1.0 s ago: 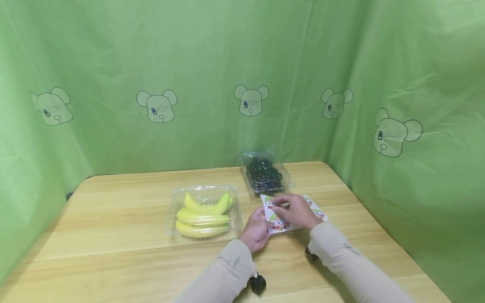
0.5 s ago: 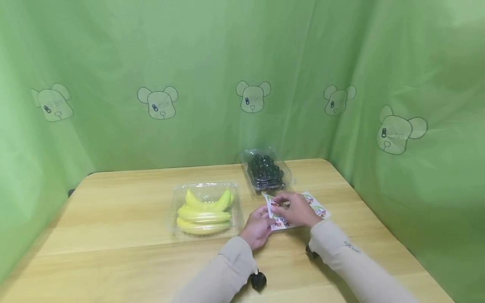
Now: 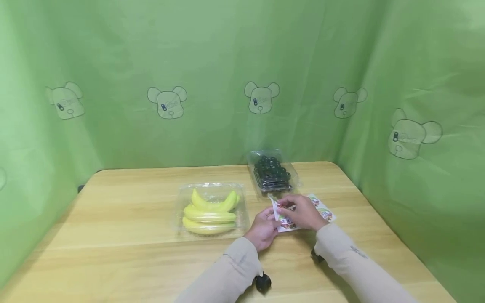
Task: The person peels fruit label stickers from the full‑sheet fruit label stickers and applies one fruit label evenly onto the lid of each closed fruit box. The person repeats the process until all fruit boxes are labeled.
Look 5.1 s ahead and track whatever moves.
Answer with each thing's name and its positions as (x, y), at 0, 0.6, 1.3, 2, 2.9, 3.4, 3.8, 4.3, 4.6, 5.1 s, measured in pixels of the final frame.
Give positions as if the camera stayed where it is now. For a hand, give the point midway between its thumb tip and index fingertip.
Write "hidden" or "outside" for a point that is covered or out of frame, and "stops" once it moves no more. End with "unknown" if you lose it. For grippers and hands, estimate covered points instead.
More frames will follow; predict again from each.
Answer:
round colorful fruit label sticker: (279, 204) (280, 205) (281, 205) (283, 203) (284, 201) (284, 201) (284, 199) (285, 198) stops
right hand: (289, 206) (289, 206) (291, 206) (293, 205) (295, 201) (296, 198) (298, 197) (300, 195) (301, 193) (303, 191)

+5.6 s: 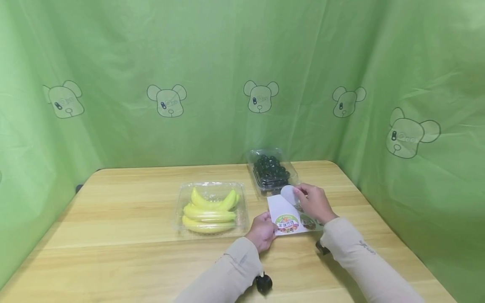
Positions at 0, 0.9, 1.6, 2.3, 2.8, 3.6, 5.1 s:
left hand: (289, 220) (288, 220) (290, 220) (287, 216) (287, 213) (290, 207) (296, 198)

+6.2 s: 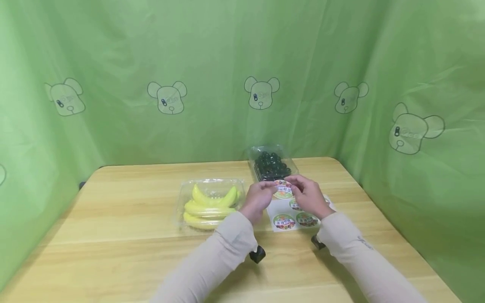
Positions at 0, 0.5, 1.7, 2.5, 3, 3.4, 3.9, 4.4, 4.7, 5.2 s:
round colorful fruit label sticker: (283, 189) (277, 188) (254, 182) (238, 183) (230, 184) (225, 185) (218, 187) (215, 187) stops
left hand: (289, 185) (281, 184) (258, 179) (243, 186) (235, 185) (230, 184) (224, 185) (221, 186) stops
right hand: (299, 182) (292, 181) (274, 178) (259, 181) (250, 182) (246, 182) (240, 183) (237, 185) stops

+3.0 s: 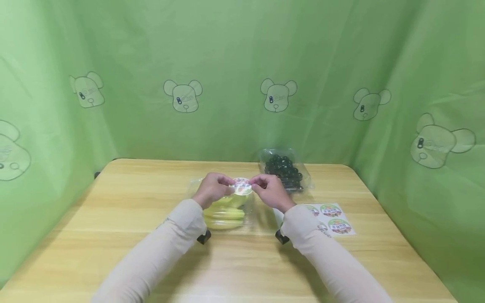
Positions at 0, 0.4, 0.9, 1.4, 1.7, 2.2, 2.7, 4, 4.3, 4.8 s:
round colorful fruit label sticker: (242, 186) (237, 187) (229, 188) (226, 188) stops
left hand: (247, 188) (242, 187) (236, 187) (232, 187) stops
right hand: (262, 185) (258, 185) (252, 186) (249, 188) (246, 187) (245, 188) stops

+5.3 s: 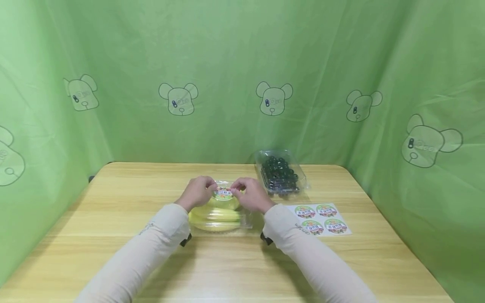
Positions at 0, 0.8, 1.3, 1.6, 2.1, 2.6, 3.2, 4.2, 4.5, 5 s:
round colorful fruit label sticker: (223, 194) (222, 194) (222, 194) (222, 194) (222, 194) (222, 193) (222, 190) (219, 178) (218, 174) (219, 169)
clear plastic box of bananas: (216, 208) (216, 208) (216, 208) (216, 208) (216, 208) (216, 207) (216, 204) (214, 192) (214, 187) (215, 182)
left hand: (229, 188) (210, 173) (191, 181) (186, 193) (192, 195) (194, 196) (193, 193) (191, 182) (192, 178) (192, 172)
right hand: (243, 190) (264, 178) (277, 186) (270, 196) (264, 199) (263, 199) (263, 195) (259, 182) (259, 178) (258, 173)

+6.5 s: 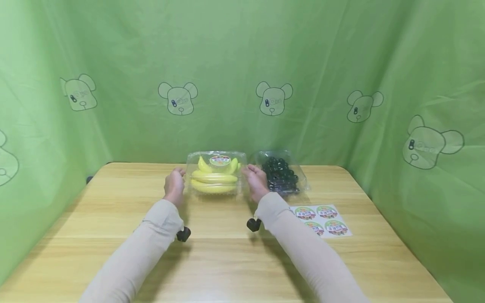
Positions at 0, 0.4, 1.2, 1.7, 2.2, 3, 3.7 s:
left hand: (194, 168) (194, 169) (194, 168) (193, 169) (193, 170) (194, 168) (208, 160)
right hand: (257, 167) (253, 167) (251, 170) (248, 172) (247, 171) (247, 170) (273, 164)

